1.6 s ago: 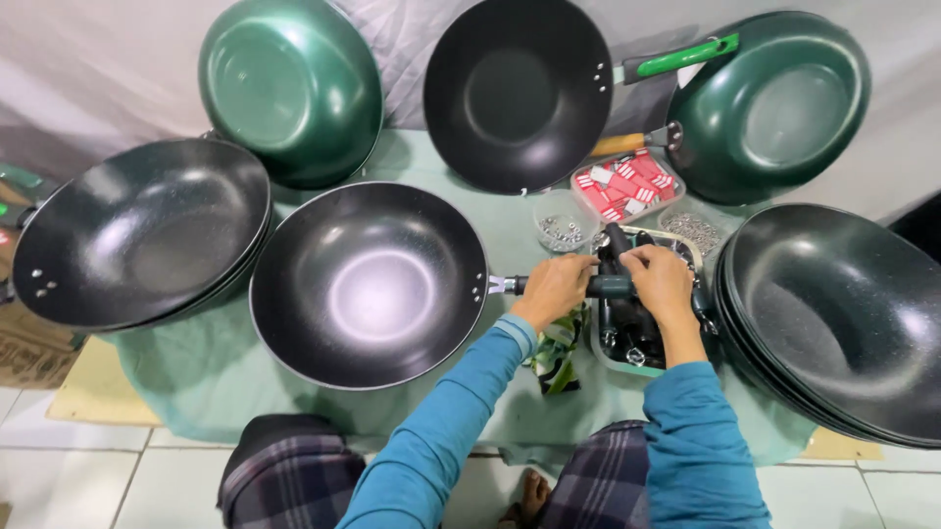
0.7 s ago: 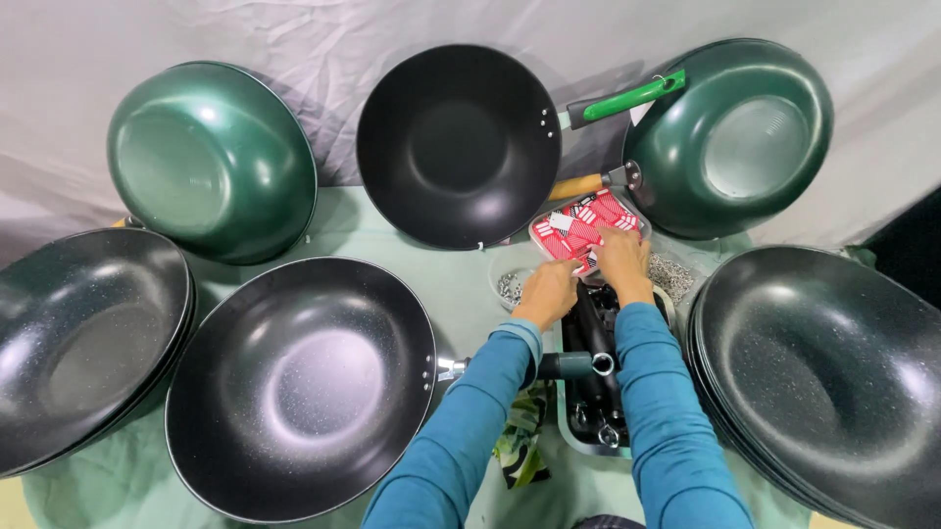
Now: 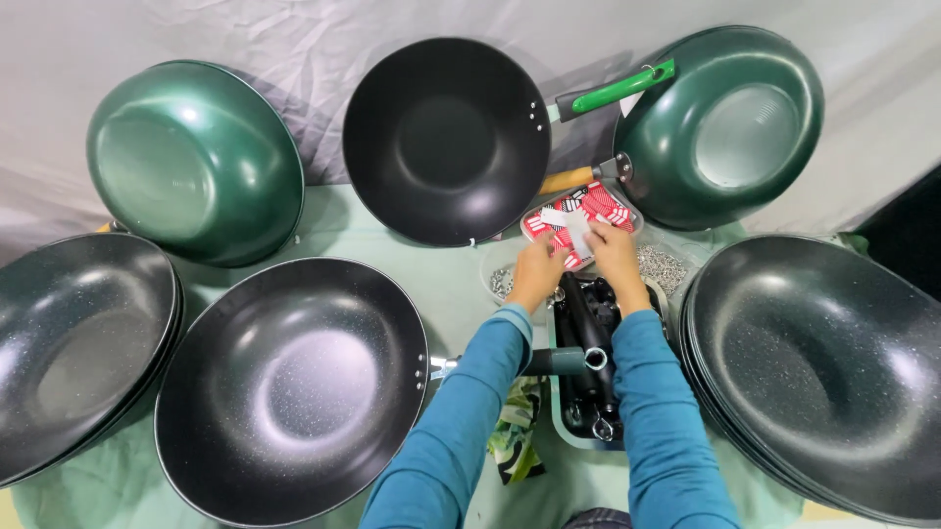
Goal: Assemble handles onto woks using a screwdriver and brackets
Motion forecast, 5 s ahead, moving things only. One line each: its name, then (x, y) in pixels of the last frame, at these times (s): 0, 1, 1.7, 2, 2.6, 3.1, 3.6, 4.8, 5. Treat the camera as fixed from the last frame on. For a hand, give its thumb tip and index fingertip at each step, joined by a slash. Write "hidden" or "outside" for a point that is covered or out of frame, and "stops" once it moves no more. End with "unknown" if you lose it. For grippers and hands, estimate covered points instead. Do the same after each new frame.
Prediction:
red and white paper tag: (579, 234) (577, 250) (562, 284) (544, 331) (479, 467) (492, 473) (565, 363) (578, 304) (578, 304)
short metal ball chain: hidden hidden hidden (585, 317) (537, 439) (574, 445) hidden hidden hidden
left hand: (564, 249)/(554, 234) (567, 255)/(566, 248) (552, 289)/(552, 280) (535, 335)/(535, 322) (470, 473)/(474, 451) (482, 480)/(485, 459) (556, 364)/(556, 351) (568, 307)/(569, 298) (569, 307)/(570, 297)
right hand: (581, 234)/(580, 226) (642, 263)/(640, 266) (615, 241)/(612, 240) (595, 299)/(584, 295) (557, 427)/(536, 422) (590, 432)/(569, 426) (592, 324)/(587, 317) (643, 273)/(656, 270) (639, 247)/(641, 255)

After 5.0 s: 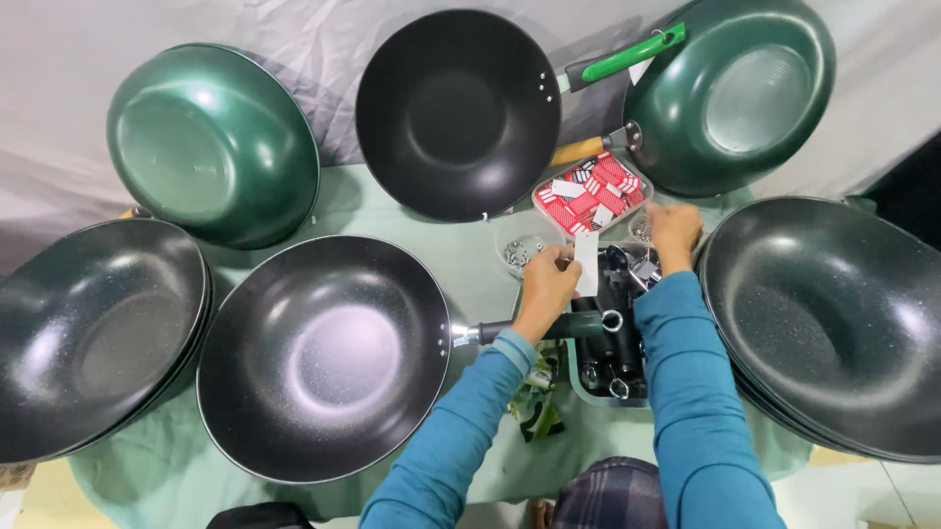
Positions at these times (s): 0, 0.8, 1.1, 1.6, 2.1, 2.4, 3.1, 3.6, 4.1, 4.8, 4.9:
red and white paper tag: (585, 264) (561, 347) (547, 383) (523, 410) (521, 407) (535, 417) (542, 424) (521, 415) stops
left hand: (575, 267)/(576, 258) (551, 350)/(551, 337) (540, 387)/(538, 373) (521, 393)/(516, 384) (517, 387)/(514, 379) (531, 393)/(529, 380) (535, 397)/(531, 386) (522, 393)/(519, 384) stops
right hand: (648, 206)/(650, 214) (588, 320)/(585, 324) (569, 354)/(564, 342) (543, 374)/(539, 370) (543, 396)/(537, 371) (532, 391)/(525, 377) (526, 391)/(521, 385) (537, 385)/(527, 373) (528, 391)/(524, 372) (524, 390)/(525, 385) (523, 390)/(523, 387)

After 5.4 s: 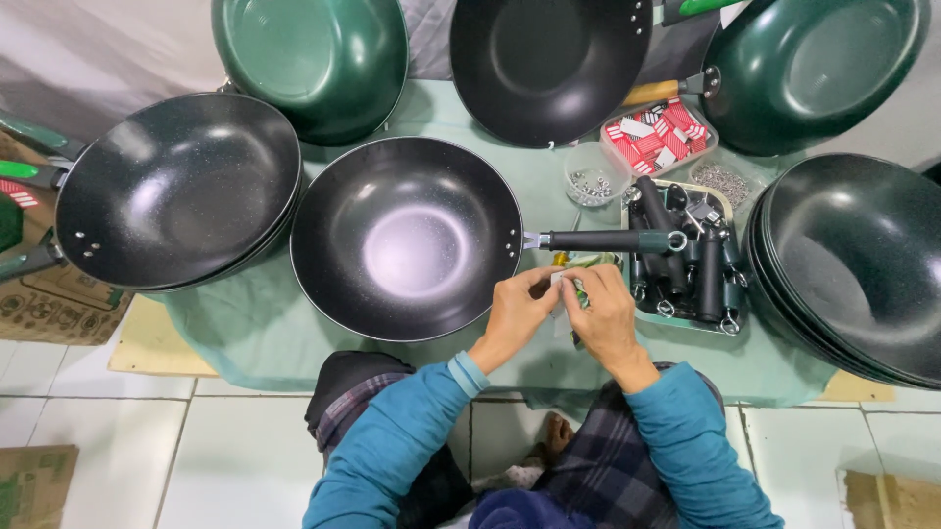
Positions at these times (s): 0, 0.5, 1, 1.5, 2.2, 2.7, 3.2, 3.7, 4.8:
red and white paper tag: (563, 303) (568, 299) (565, 290) (562, 280) (560, 271) (621, 287) (664, 282) (668, 294) hidden
short metal ball chain: hidden hidden hidden hidden (596, 270) (643, 276) (680, 262) (669, 276) hidden
left hand: (558, 285)/(561, 271) (561, 279)/(561, 271) (558, 285)/(555, 278) (555, 282)/(554, 278) (554, 284)/(552, 281) (614, 294)/(608, 295) (659, 290)/(651, 289) (661, 295)/(653, 295) (657, 279)/(656, 269)
right hand: (566, 276)/(566, 273) (567, 275)/(567, 271) (566, 274)/(557, 268) (572, 278)/(569, 273) (614, 272)/(615, 265) (662, 261)/(660, 250) (695, 247)/(716, 229) (670, 251)/(703, 228) (657, 251)/(687, 227)

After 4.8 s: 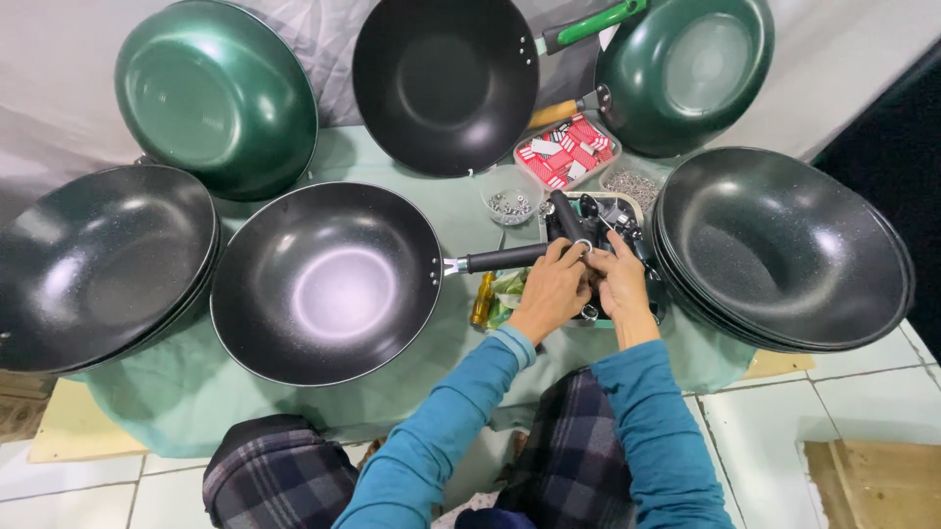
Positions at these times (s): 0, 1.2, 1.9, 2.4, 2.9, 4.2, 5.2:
red and white paper tag: hidden (579, 303) (578, 290) stops
left hand: (583, 284)/(580, 275) (594, 278)/(586, 273) (598, 265)/(588, 264) (592, 257)/(585, 259) (589, 246)/(589, 243) (581, 254)/(583, 232) (576, 252)/(589, 217)
right hand: (586, 257)/(611, 231) (586, 254)/(597, 237) (586, 243)/(590, 238) (598, 251)/(600, 246) (595, 248)/(596, 241) (584, 255)/(587, 236) (586, 256)/(597, 221)

